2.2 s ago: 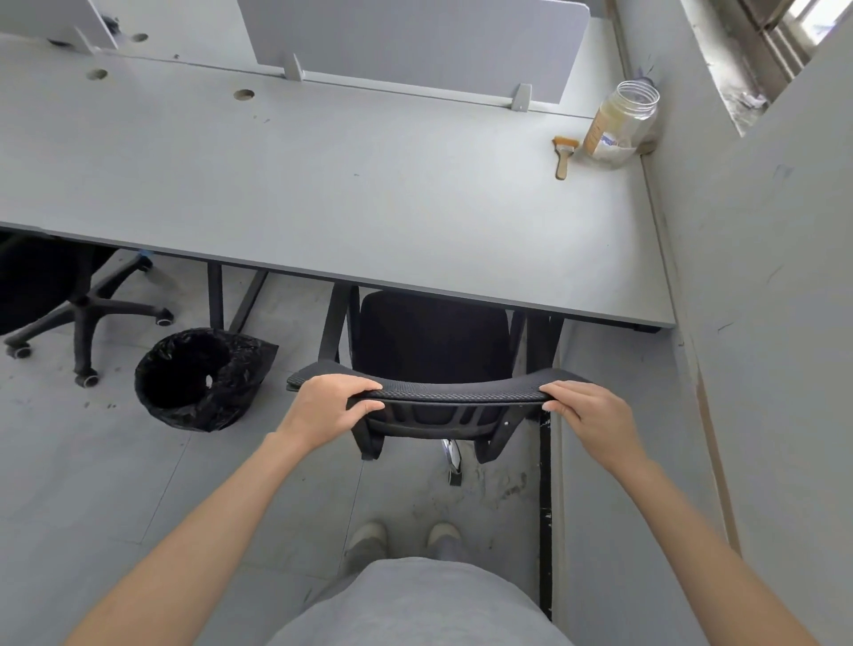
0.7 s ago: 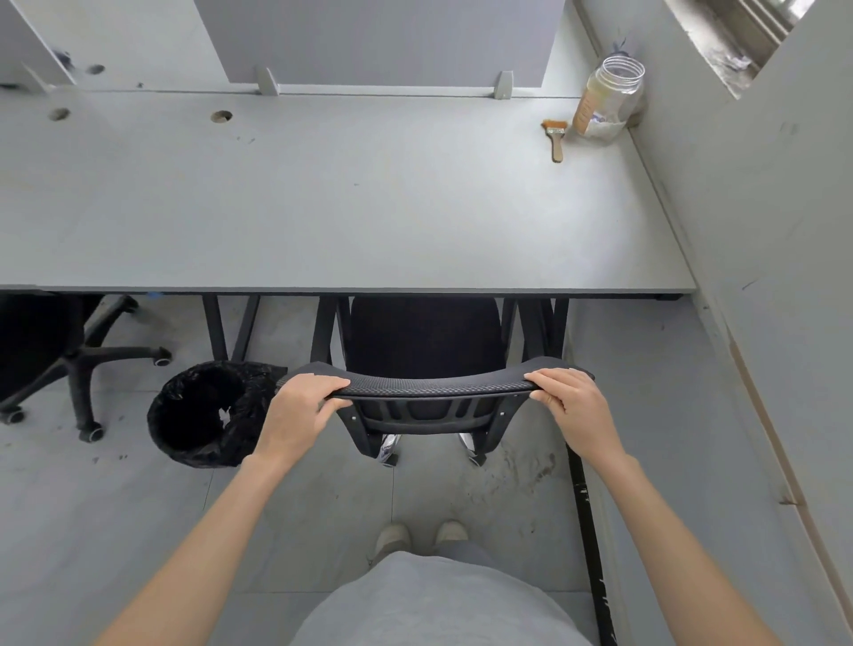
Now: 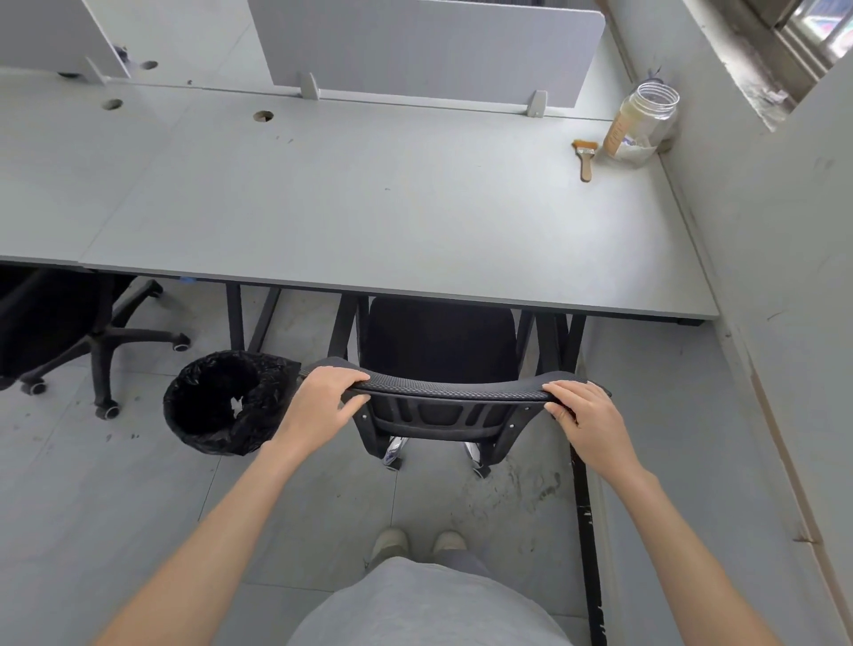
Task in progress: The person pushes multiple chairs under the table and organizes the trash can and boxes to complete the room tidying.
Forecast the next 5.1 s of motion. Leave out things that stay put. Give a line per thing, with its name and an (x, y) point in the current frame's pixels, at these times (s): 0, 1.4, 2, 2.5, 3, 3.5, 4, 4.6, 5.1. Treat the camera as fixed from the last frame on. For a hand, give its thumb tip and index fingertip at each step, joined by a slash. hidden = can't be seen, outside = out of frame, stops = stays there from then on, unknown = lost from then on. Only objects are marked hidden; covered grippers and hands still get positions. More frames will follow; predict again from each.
black office chair with chrome base: (441, 380) hidden hidden hidden outside stops
black mesh office chair: (56, 320) (56, 320) (56, 320) (56, 320) (56, 320) (21, 326) outside outside outside
left hand: (362, 396)/(365, 375) outside outside outside outside outside outside outside outside
right hand: (553, 406)/(546, 388) outside outside outside outside outside outside outside outside

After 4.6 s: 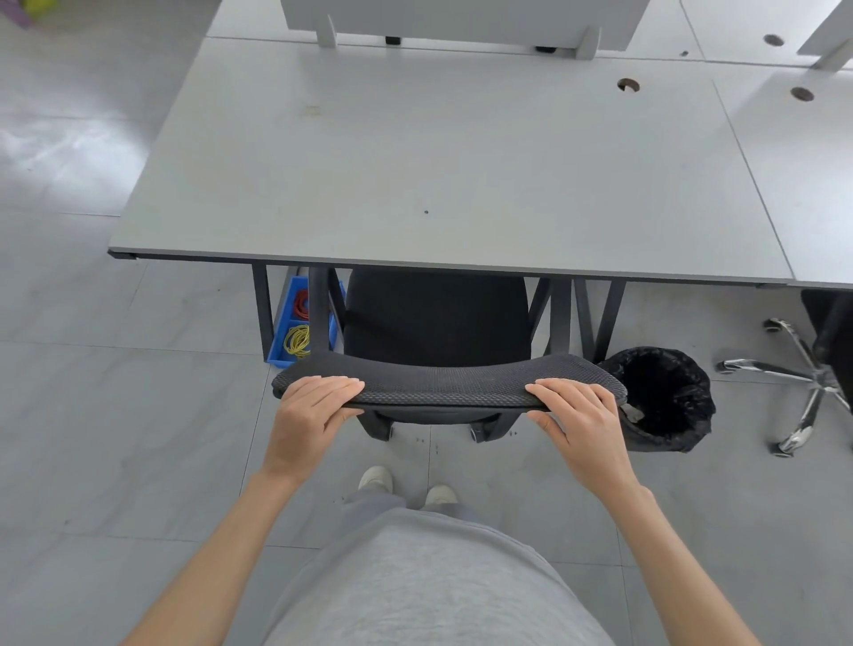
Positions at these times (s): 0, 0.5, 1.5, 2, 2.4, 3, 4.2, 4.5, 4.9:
black mesh office chair: (437, 360) (434, 361) (233, 325) hidden hidden hidden hidden hidden hidden
left hand: (361, 403)/(356, 386) (350, 419)/(354, 384) outside outside outside outside outside outside outside
right hand: (533, 401)/(534, 388) (528, 404)/(528, 390) (142, 406)/(118, 400) outside outside outside outside outside outside

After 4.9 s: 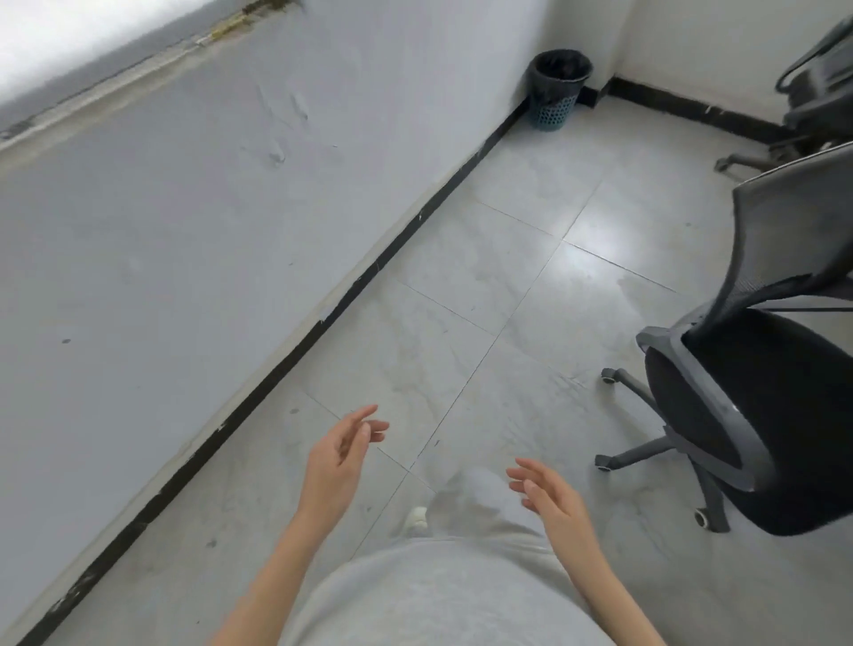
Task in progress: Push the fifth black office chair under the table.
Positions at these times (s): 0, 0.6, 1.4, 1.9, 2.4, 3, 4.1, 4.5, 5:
black office chair with dark backrest: (753, 386) (753, 386) (753, 386) (753, 386) (739, 369) (736, 386) (720, 389) (723, 391) (727, 402)
left hand: (365, 428)/(381, 409) (449, 210)/(461, 200) (620, 55)/(634, 53) (748, 53)/(759, 56) outside outside (761, 165)/(772, 175) (748, 183)/(759, 185) (756, 206)/(764, 211)
right hand: (525, 487)/(512, 466) (558, 180)/(553, 163) (651, 124)/(658, 117) (775, 101)/(791, 92) (793, 131)/(806, 147) (758, 154)/(777, 169) (722, 223)/(727, 244) (738, 223)/(726, 262) (764, 254)/(752, 301)

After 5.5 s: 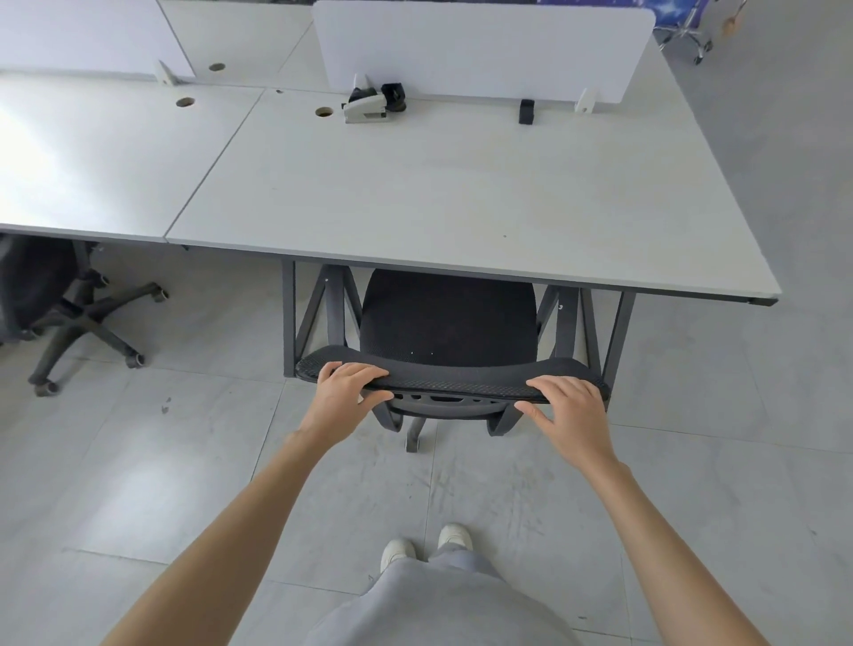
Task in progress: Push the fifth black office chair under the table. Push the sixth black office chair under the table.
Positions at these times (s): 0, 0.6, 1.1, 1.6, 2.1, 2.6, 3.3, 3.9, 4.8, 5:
black office chair with gray mesh backrest: (43, 293) (43, 293) (43, 293) (43, 293) (43, 293) (43, 293) outside outside outside outside
left hand: (387, 387)/(383, 369) (199, 565)/(206, 542) outside outside outside outside outside outside outside outside
right hand: (518, 395)/(531, 394) (311, 477)/(299, 463) (154, 447)/(136, 444) outside outside outside outside outside outside outside

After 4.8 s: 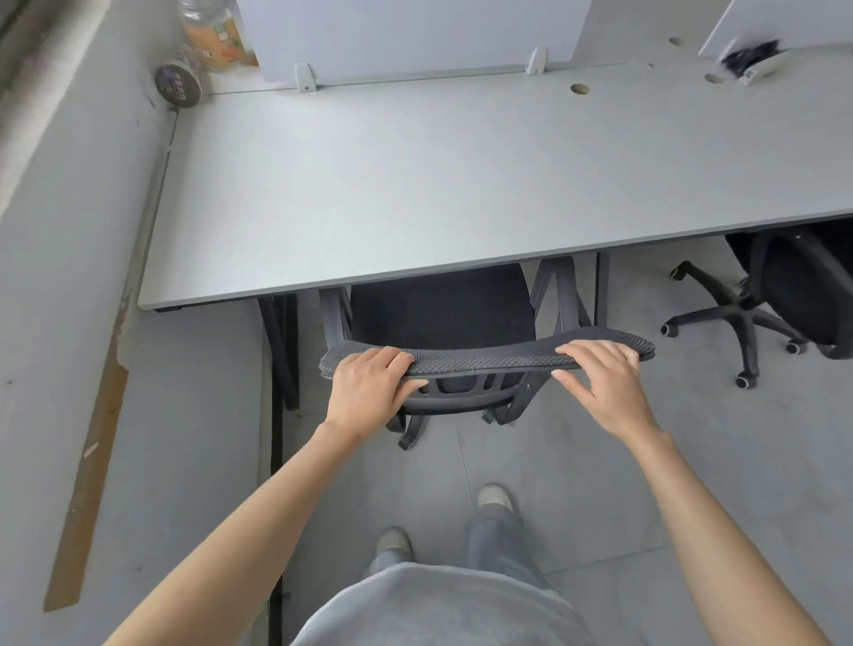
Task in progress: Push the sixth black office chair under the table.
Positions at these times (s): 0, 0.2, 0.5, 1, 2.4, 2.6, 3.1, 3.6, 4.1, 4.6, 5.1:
black office chair with gray mesh backrest: (446, 346) (459, 338) (475, 336) (470, 337) (474, 326) (469, 334) (470, 356) (470, 368) (453, 328) (457, 326) (462, 326)
left hand: (423, 374)/(404, 367) (460, 355)/(435, 352) (498, 335)/(470, 335) (500, 333)/(482, 319) (472, 287)/(467, 289) (465, 309)/(460, 311) (521, 391)/(514, 393) (482, 397)/(473, 394) (457, 288)/(454, 282) (468, 281)/(463, 272) (464, 281)/(463, 269)
right hand: (556, 363)/(558, 354) (585, 338)/(583, 333) (613, 313)/(608, 309) (609, 308)/(597, 292) (606, 285)/(598, 279) (605, 305)/(598, 297) (669, 351)/(648, 329) (643, 384)/(624, 367) (586, 285)/(578, 273) (592, 275)/(581, 260) (581, 274)/(574, 254)

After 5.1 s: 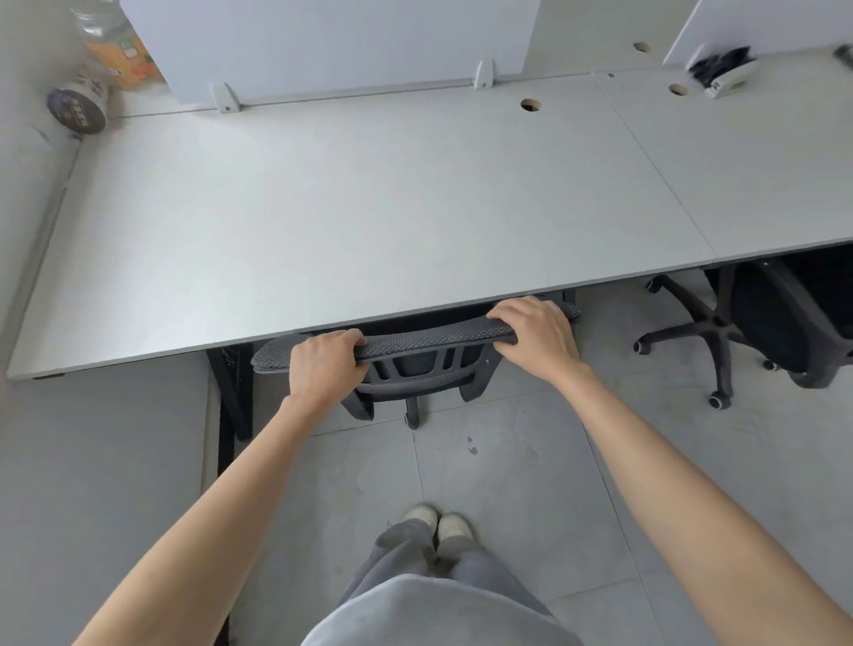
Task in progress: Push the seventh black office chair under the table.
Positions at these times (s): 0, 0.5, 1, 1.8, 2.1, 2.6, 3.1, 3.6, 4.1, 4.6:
black office chair with dark backrest: (777, 313) (777, 313) (777, 313) (777, 313) (777, 313) (777, 313) outside outside outside outside
left hand: (360, 355)/(363, 338) (449, 437)/(470, 433) (769, 516)/(802, 532) outside outside outside outside outside outside outside
right hand: (498, 340)/(492, 317) (587, 510)/(592, 481) outside outside outside outside outside outside outside outside

